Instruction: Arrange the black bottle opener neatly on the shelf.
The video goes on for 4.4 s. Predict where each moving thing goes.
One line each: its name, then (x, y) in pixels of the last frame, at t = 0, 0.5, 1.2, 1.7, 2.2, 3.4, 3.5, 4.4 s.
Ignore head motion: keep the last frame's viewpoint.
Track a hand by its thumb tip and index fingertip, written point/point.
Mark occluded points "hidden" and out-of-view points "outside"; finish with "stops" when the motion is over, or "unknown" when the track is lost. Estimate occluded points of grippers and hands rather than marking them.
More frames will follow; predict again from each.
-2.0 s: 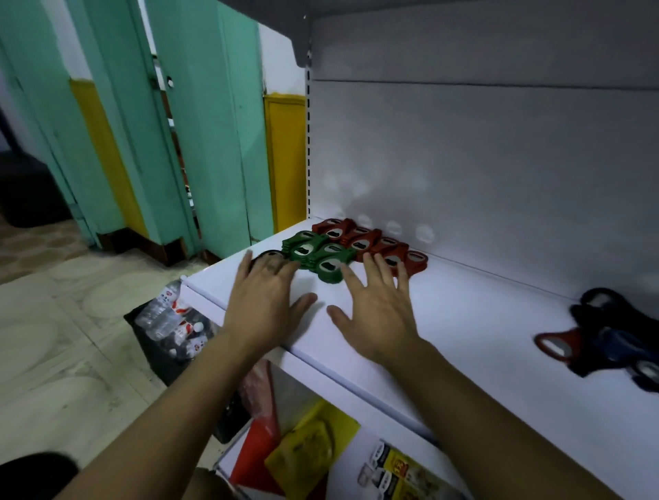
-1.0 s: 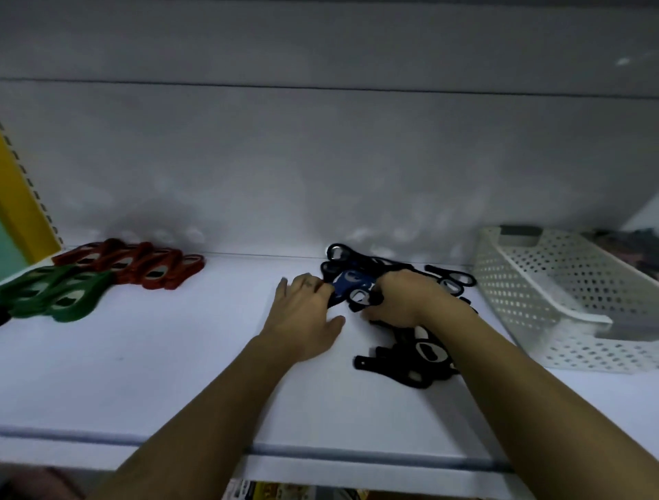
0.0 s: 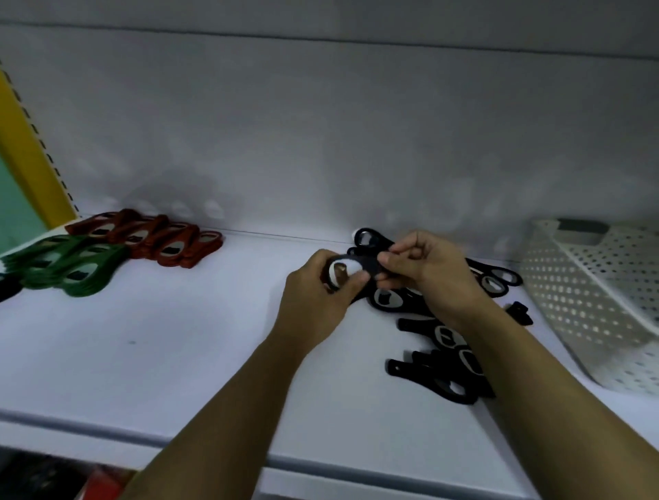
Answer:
stack of black bottle openers: (353, 273) (327, 272) (340, 290) (310, 276) (318, 279) (322, 279) (322, 282) (339, 299)
left hand: (360, 272)/(349, 272) (329, 266)/(331, 272) (341, 247)/(365, 286) (308, 256)/(317, 261) (313, 250)/(330, 252) (314, 249)/(339, 256) (312, 249)/(340, 257) (348, 272)/(360, 274)
right hand: (380, 259)/(392, 254) (380, 310)/(377, 275) (340, 268)/(355, 269) (343, 300)/(341, 288) (335, 311)/(365, 304) (360, 297)/(361, 281) (366, 283)/(364, 282) (381, 295)/(405, 282)

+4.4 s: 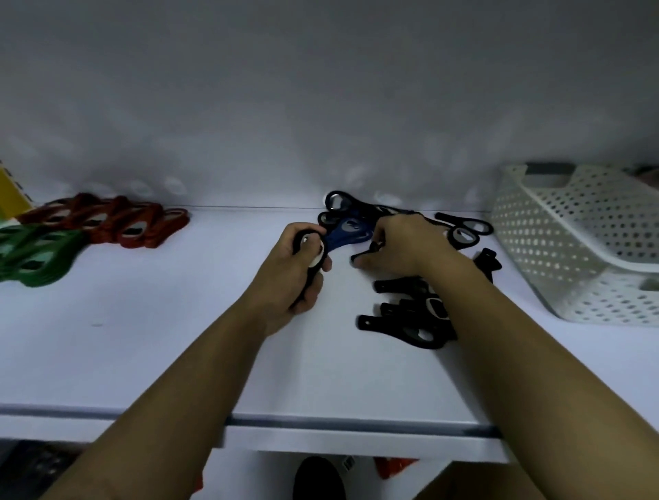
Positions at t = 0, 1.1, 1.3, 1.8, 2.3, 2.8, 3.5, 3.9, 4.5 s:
stack of black bottle openers: (308, 263) (301, 260) (300, 259) (291, 258) (272, 254) (258, 255) (2, 348) outside outside
left hand: (314, 235)/(327, 236) (289, 210)/(330, 227) (284, 209)/(329, 235) (270, 212)/(317, 232) (256, 226)/(301, 229) (238, 214)/(284, 228) (34, 238)/(114, 309) outside outside
right hand: (352, 256)/(377, 242) (334, 212)/(337, 208) (359, 254)/(355, 243) (345, 226)/(326, 209) (287, 264)/(277, 255) (260, 288)/(260, 253) (54, 284)/(63, 284) (43, 288)/(33, 300) (27, 292)/outside

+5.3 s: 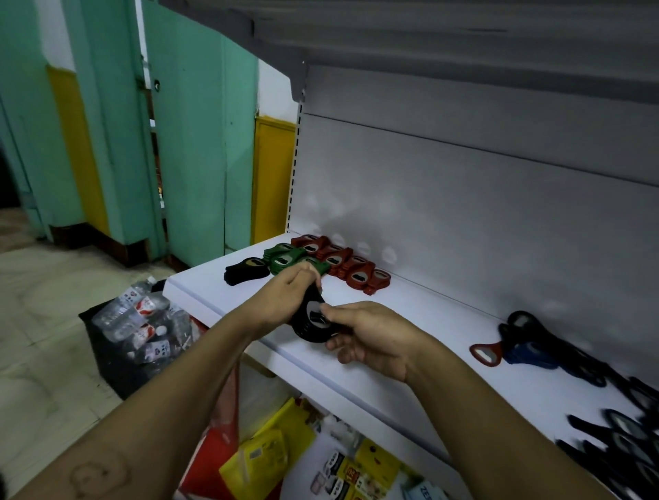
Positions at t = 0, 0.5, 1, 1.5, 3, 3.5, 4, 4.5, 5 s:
stack of black bottle openers: (312, 314) (300, 301) (273, 291) (267, 292) (242, 276) (242, 276) (242, 276) hidden hidden
left hand: (312, 267)/(321, 287) (260, 256)/(262, 249) (235, 252)/(238, 254) (229, 255)/(234, 255) (476, 365)/(469, 333) (502, 357)/(484, 327) (513, 362)/(517, 333) (505, 345)/(507, 331) (509, 338)/(499, 320)
right hand: (317, 309)/(309, 322) (292, 287)/(295, 301) (272, 281)/(269, 285) (250, 293)/(260, 295) (492, 367)/(496, 331) (521, 379)/(529, 337) (515, 374)/(521, 335) (537, 374)/(529, 339) (569, 362)/(578, 339)

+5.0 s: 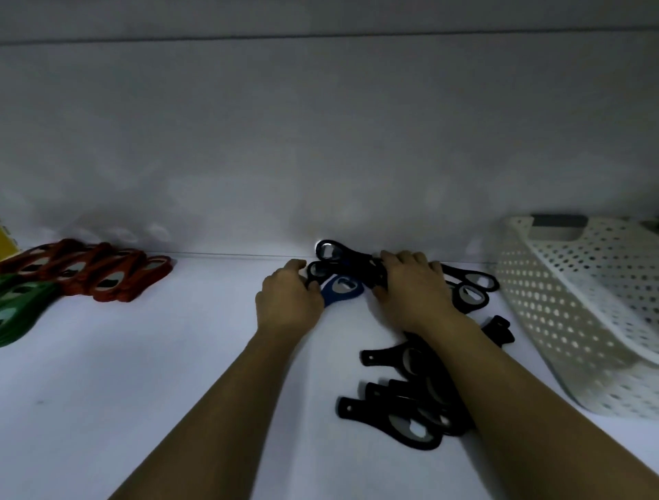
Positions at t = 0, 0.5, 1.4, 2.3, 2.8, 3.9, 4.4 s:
stack of black bottle openers: (317, 271) (307, 265) (328, 253) (316, 269) (345, 314) (330, 299) (352, 310)
left hand: (312, 280)/(302, 262) (288, 278)/(291, 281) (317, 255)/(322, 274) (320, 250)/(334, 261) (354, 274)/(379, 313) (357, 274)/(370, 282) (352, 263)/(381, 275)
right hand: (373, 281)/(381, 250) (389, 261)/(387, 259) (372, 288)/(373, 255) (394, 246)/(392, 246) (357, 294)/(348, 287) (317, 353)/(324, 230) (438, 301)/(412, 292)

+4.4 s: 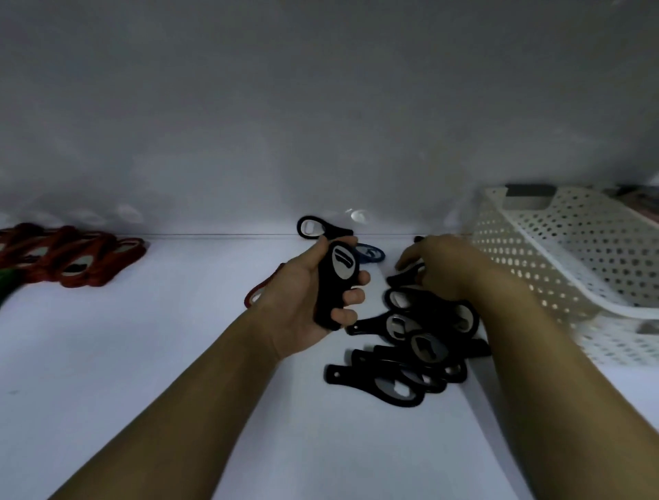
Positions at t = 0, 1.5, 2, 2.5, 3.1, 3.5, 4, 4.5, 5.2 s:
stack of black bottle openers: (337, 281) (325, 280) (317, 283) (315, 277) (321, 281) (329, 279) (311, 275) (242, 327) outside
black bottle opener: (408, 300) (401, 299) (394, 289) (399, 290) (377, 232) hidden hidden hidden hidden
left hand: (335, 236)/(364, 247) (324, 226)/(356, 245) (303, 216)/(359, 245) (294, 212)/(354, 240) (302, 215)/(357, 248) (306, 219)/(364, 261) (283, 208)/(349, 248) (217, 251)/(283, 282) outside
right hand: (418, 271)/(393, 264) (398, 313)/(379, 283) (380, 288)/(366, 270) (376, 250)/(377, 239) (386, 214)/(384, 219) (339, 235)/(338, 244) (289, 324)/(297, 224) (222, 395)/(218, 259) outside

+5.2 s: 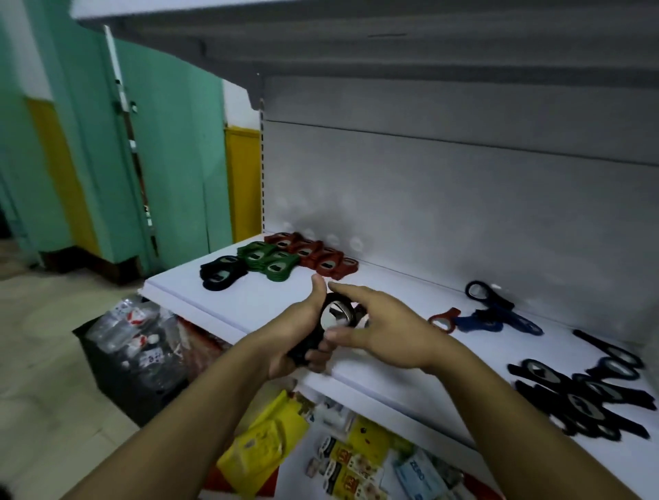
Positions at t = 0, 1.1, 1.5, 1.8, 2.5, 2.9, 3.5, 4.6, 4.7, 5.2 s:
stack of black bottle openers: (323, 326) (264, 299) (259, 295) (251, 299) (245, 284) (241, 282) stops
black bottle opener: (531, 408) (531, 408) (531, 408) (531, 408) (531, 408) (531, 408) (531, 408) (522, 384) (518, 381) (500, 331)
black bottle opener: hidden hidden hidden hidden hidden hidden hidden (535, 360) (535, 359) (531, 327)
left hand: (321, 267)/(343, 329) (233, 319)/(237, 301) (233, 307)/(229, 288) (235, 303)/(223, 297) (233, 293)/(212, 264) (231, 290)/(224, 266) (324, 278)/(318, 256) (524, 388)/(524, 374) (518, 385)/(518, 370) (475, 321)/(477, 317)
right hand: (320, 334)/(321, 280) (262, 290)/(267, 295) (260, 287)/(260, 290) (256, 276)/(263, 286) (253, 263)/(251, 273) (247, 265)/(246, 269) (335, 278)/(342, 245) (521, 361)/(518, 350) (525, 357)/(525, 353) (519, 308)/(519, 311)

